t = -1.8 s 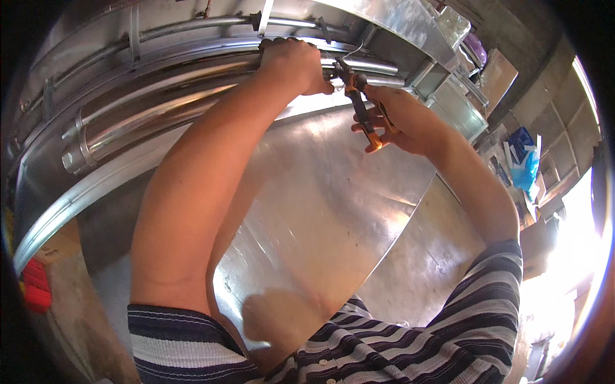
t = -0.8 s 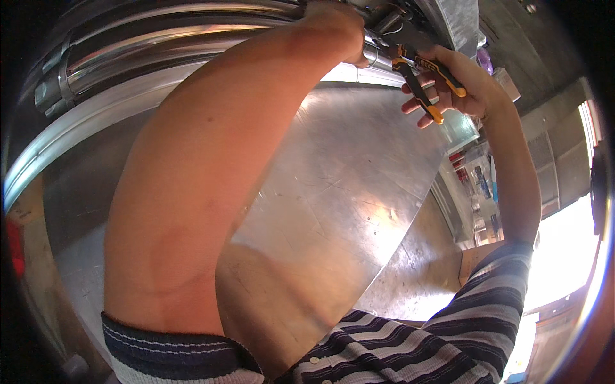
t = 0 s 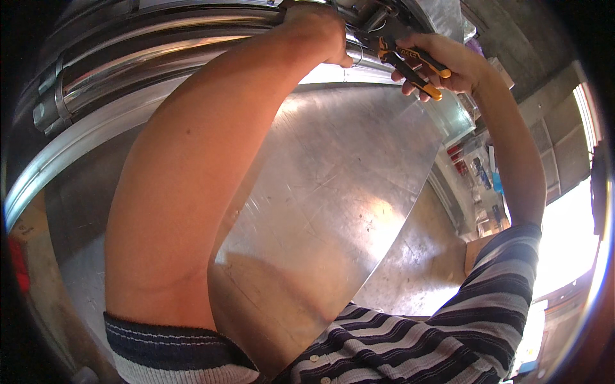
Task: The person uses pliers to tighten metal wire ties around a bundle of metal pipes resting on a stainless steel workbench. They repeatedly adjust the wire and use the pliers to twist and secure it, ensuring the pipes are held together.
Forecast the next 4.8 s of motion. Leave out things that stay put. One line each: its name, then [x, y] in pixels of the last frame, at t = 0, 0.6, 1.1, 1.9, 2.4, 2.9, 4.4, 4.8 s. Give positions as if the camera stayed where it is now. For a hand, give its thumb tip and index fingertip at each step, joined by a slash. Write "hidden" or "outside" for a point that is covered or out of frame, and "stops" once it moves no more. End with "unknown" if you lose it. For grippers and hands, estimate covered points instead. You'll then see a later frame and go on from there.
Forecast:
black and orange pliers: [399, 56] [404, 63] [395, 50] [388, 50] [404, 83] [351, 80] [379, 75] [387, 69]
bundle of steel pipes: [240, 29] [240, 29] [237, 32] [258, 43] [266, 46] [267, 33] [273, 39] [275, 39]
left hand: [343, 65]/[317, 41] [343, 65]/[317, 38] [343, 66]/[317, 37] [313, 69]/[310, 17] [312, 67]/[282, 26] [248, 44]/[271, 1] [312, 66]/[299, 12] [313, 66]/[302, 11]
right hand: [398, 40]/[393, 60] [388, 58]/[401, 72] [408, 66]/[411, 49] [408, 65]/[401, 35] [414, 84]/[393, 91] [356, 75]/[339, 62] [380, 84]/[365, 86] [391, 82]/[382, 79]

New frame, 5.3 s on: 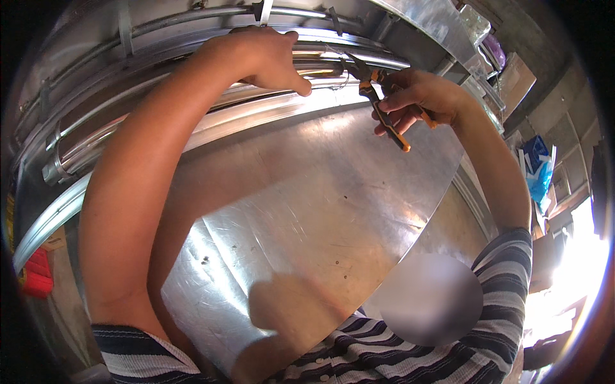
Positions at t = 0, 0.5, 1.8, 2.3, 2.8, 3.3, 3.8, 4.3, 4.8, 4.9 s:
black and orange pliers: [377, 90] [375, 81] [383, 64] [381, 78] [383, 76] [391, 88] [379, 77] [378, 75] [376, 58] [377, 61]
right hand: [381, 106]/[370, 93] [378, 92]/[375, 90] [395, 73]/[397, 72] [394, 91]/[386, 77] [390, 89]/[382, 82] [397, 104]/[395, 96] [390, 88]/[389, 92] [379, 85]/[386, 85] [405, 68]/[389, 56] [405, 67]/[386, 48]

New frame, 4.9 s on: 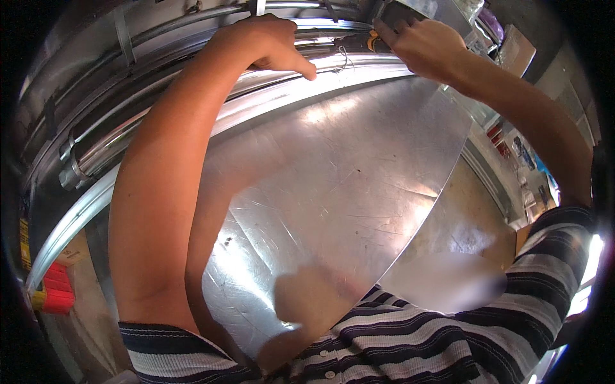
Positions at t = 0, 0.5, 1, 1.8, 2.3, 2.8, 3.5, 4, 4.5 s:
black and orange pliers: [375, 41] [366, 42] [363, 46] [382, 43] [378, 44] [375, 43] [369, 43] [369, 45] [384, 44]
bundle of steel pipes: [261, 65] [269, 62] [286, 56] [299, 49] [306, 50] [343, 51] [339, 41] [340, 41] [305, 55]
left hand: [305, 80]/[281, 34] [303, 78]/[283, 31] [302, 78]/[278, 26] [327, 69]/[315, 20] [334, 65]/[323, 30] [331, 54]/[308, 29] [315, 45]/[294, 27] [327, 44]/[302, 25] [206, 110]/[161, 58]
right hand: [402, 44]/[382, 28] [393, 42]/[370, 21] [371, 39]/[362, 24] [389, 54]/[392, 26] [385, 57]/[388, 28] [384, 55]/[383, 40] [380, 59]/[378, 35] [382, 61]/[378, 41] [383, 52]/[385, 48]

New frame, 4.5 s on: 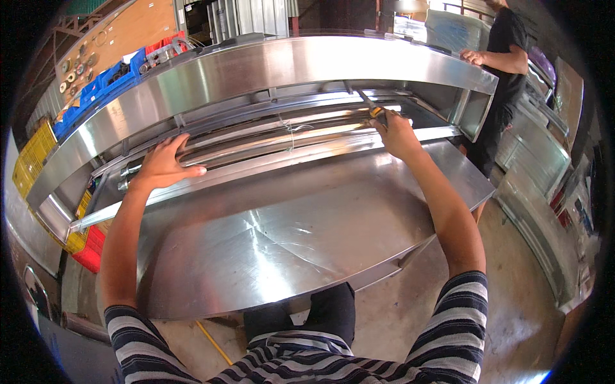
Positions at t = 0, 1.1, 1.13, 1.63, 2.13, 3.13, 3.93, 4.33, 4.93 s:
black and orange pliers: [378, 113] [399, 110] [400, 107] [412, 107] [413, 112] [450, 124] [426, 117] [428, 116] [423, 111]
left hand: [203, 173]/[187, 133] [131, 157]/[133, 158] [127, 156]/[132, 159] [134, 189]/[134, 165] [212, 154]/[200, 121] [217, 164]/[204, 133] [143, 158]/[145, 161] [142, 162]/[146, 163] [142, 161]/[143, 167]
right hand: [373, 122]/[382, 116] [391, 118]/[396, 112] [394, 116]/[400, 112] [404, 109]/[409, 108] [404, 112]/[410, 114] [441, 117]/[446, 129] [420, 110]/[421, 119] [421, 109]/[420, 113] [416, 107]/[414, 112]

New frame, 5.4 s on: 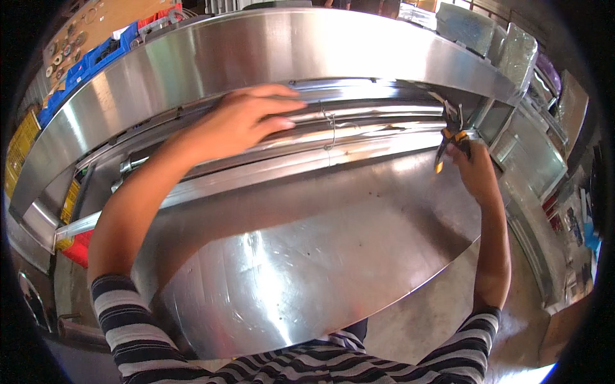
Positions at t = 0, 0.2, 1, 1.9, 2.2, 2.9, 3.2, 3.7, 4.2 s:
black and orange pliers: [453, 139] [450, 150] [434, 160] [434, 162] [435, 163] [370, 188] [360, 183] [366, 180] [371, 179]
left hand: [288, 125]/[300, 105] [324, 122]/[334, 118] [315, 159]/[325, 119] [330, 137]/[320, 96] [323, 132]/[320, 93] [312, 145]/[320, 95] [312, 144]/[323, 96] [299, 152]/[310, 98] [307, 156]/[318, 96]
right hand: [454, 150]/[457, 151] [449, 154]/[445, 159] [438, 158]/[423, 165] [440, 157]/[425, 171] [438, 157]/[422, 166] [369, 186]/[358, 208] [357, 179]/[350, 205] [370, 170]/[353, 201] [379, 165]/[359, 198]

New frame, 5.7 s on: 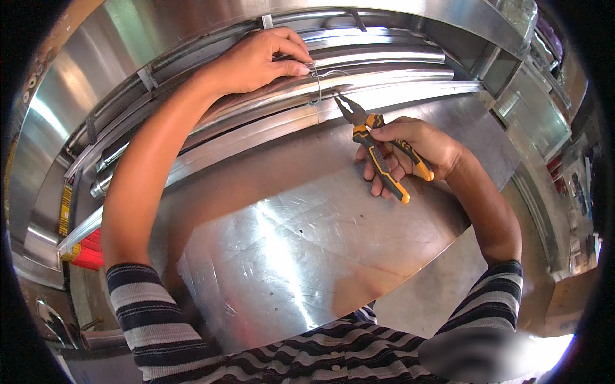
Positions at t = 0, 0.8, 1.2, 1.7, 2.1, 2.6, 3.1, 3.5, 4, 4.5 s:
left hand: [304, 73]/[307, 63] [307, 69]/[298, 65] [307, 68]/[303, 63] [315, 69]/[306, 69] [315, 70]/[310, 67] [317, 69]/[310, 66] [316, 69]/[308, 67] [291, 102]/[274, 50] [282, 101]/[259, 76] [286, 100]/[262, 74]

